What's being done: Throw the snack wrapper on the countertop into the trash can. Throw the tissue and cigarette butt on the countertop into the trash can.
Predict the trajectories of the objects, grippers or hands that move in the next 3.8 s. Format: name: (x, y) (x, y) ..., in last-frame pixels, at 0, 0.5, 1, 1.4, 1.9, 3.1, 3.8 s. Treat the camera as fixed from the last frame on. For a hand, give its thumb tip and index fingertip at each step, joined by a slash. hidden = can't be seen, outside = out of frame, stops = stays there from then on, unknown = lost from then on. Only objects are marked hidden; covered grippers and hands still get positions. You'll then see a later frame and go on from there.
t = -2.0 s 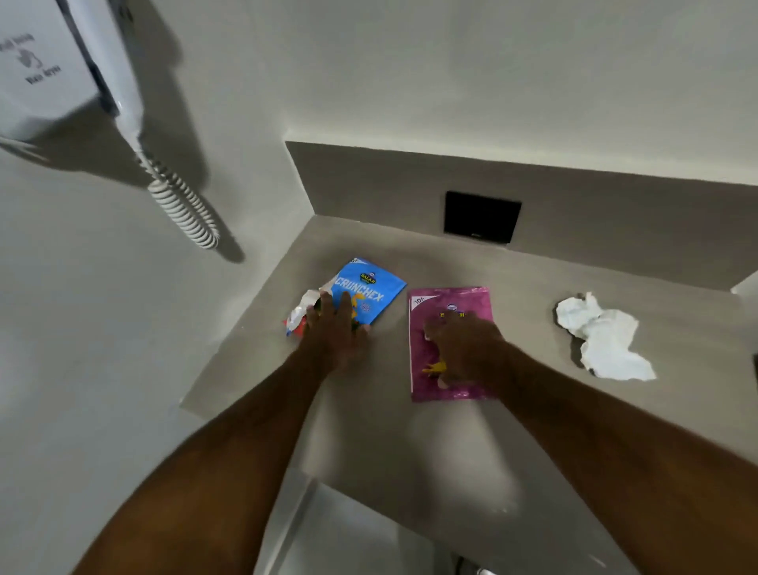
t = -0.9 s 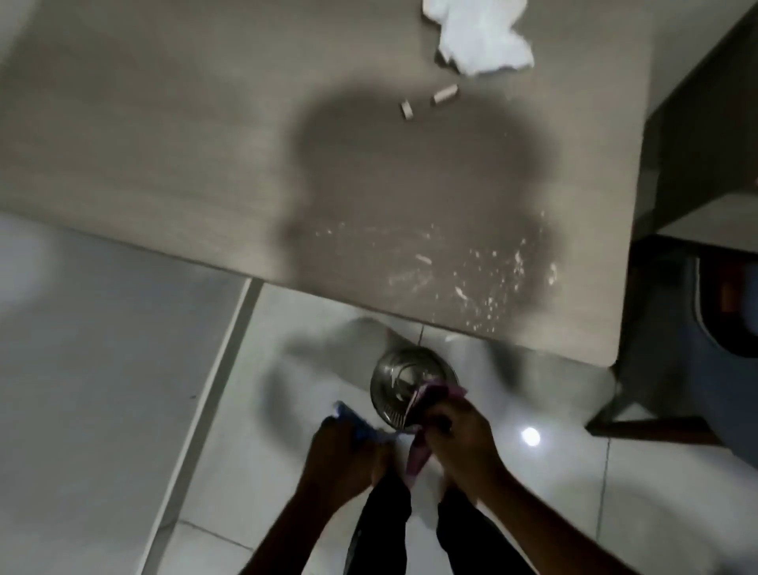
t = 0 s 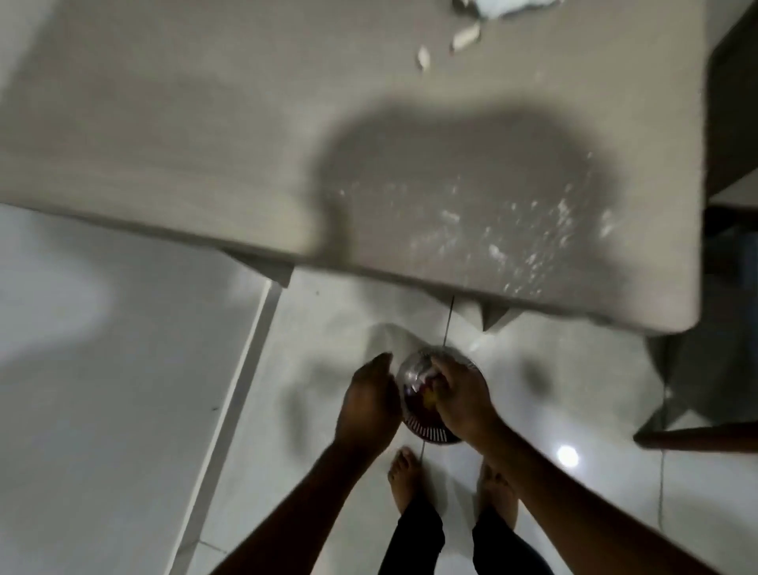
small white tissue: outside outside outside (491, 5) outside hidden hidden
large white tissue: (512, 5) (512, 5) (512, 5) outside outside (438, 376) (438, 376)
left hand: (393, 379)/(393, 364) (255, 144)/(248, 94) outside outside outside (415, 384)/(418, 375) (385, 108)/(385, 96)
right hand: (435, 382)/(429, 360) (467, 166)/(418, 131) outside (532, 11)/(539, 24) outside (464, 406)/(468, 366) outside

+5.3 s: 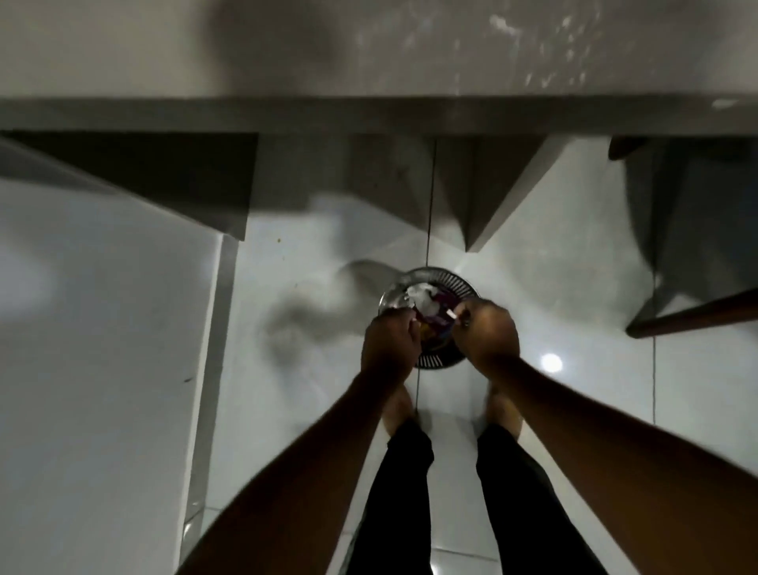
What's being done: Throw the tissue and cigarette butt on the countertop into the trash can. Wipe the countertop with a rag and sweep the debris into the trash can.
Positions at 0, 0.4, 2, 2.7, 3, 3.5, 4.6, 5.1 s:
coral red rag: hidden hidden hidden (507, 344) (501, 345) (597, 370) (591, 205) outside
round metal trash can: (430, 318) (430, 318) (430, 318) (430, 318) (429, 316) (413, 302) (482, 308) (361, 210)
left hand: (413, 324)/(410, 328) (408, 311)/(385, 266) outside (399, 347)/(348, 338) (421, 340)/(418, 343) (410, 374)/(410, 358) (414, 427)/(414, 404) (316, 296)/(341, 319)
right hand: (457, 321)/(455, 317) (457, 318)/(469, 282) unknown

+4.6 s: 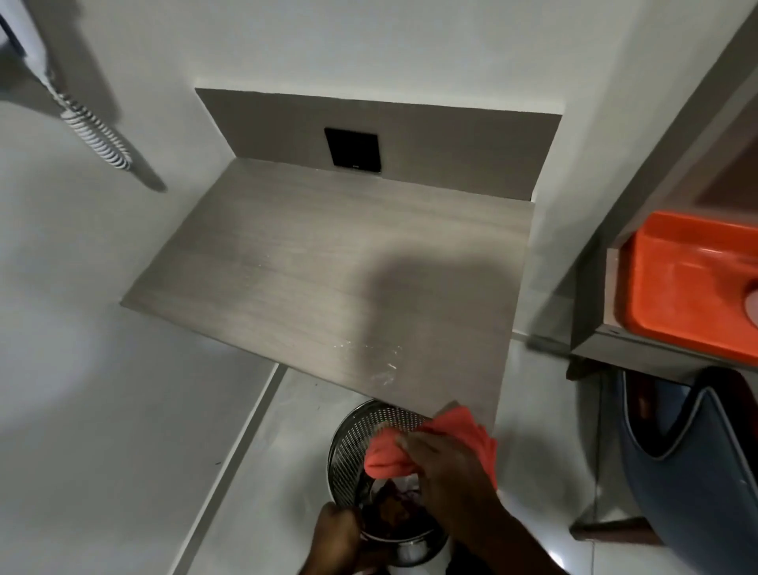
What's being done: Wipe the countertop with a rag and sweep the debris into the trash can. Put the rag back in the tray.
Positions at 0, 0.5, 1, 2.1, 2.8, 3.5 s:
coral red rag: (432, 448) (453, 268) (349, 456) (408, 461) (522, 381) (711, 257)
round metal trash can: (388, 474) (353, 447) (346, 479) (422, 493) (422, 493) hidden
left hand: (358, 515)/(362, 509) (340, 458)/(344, 465) (314, 491)/(321, 484) (391, 447)/(404, 472) (514, 310)/(544, 298) (714, 221)/(705, 225)
right hand: (415, 476)/(398, 444) (429, 285)/(433, 262) (357, 474)/(340, 439) (416, 489)/(422, 460) (501, 416)/(516, 421) (719, 279)/(717, 268)

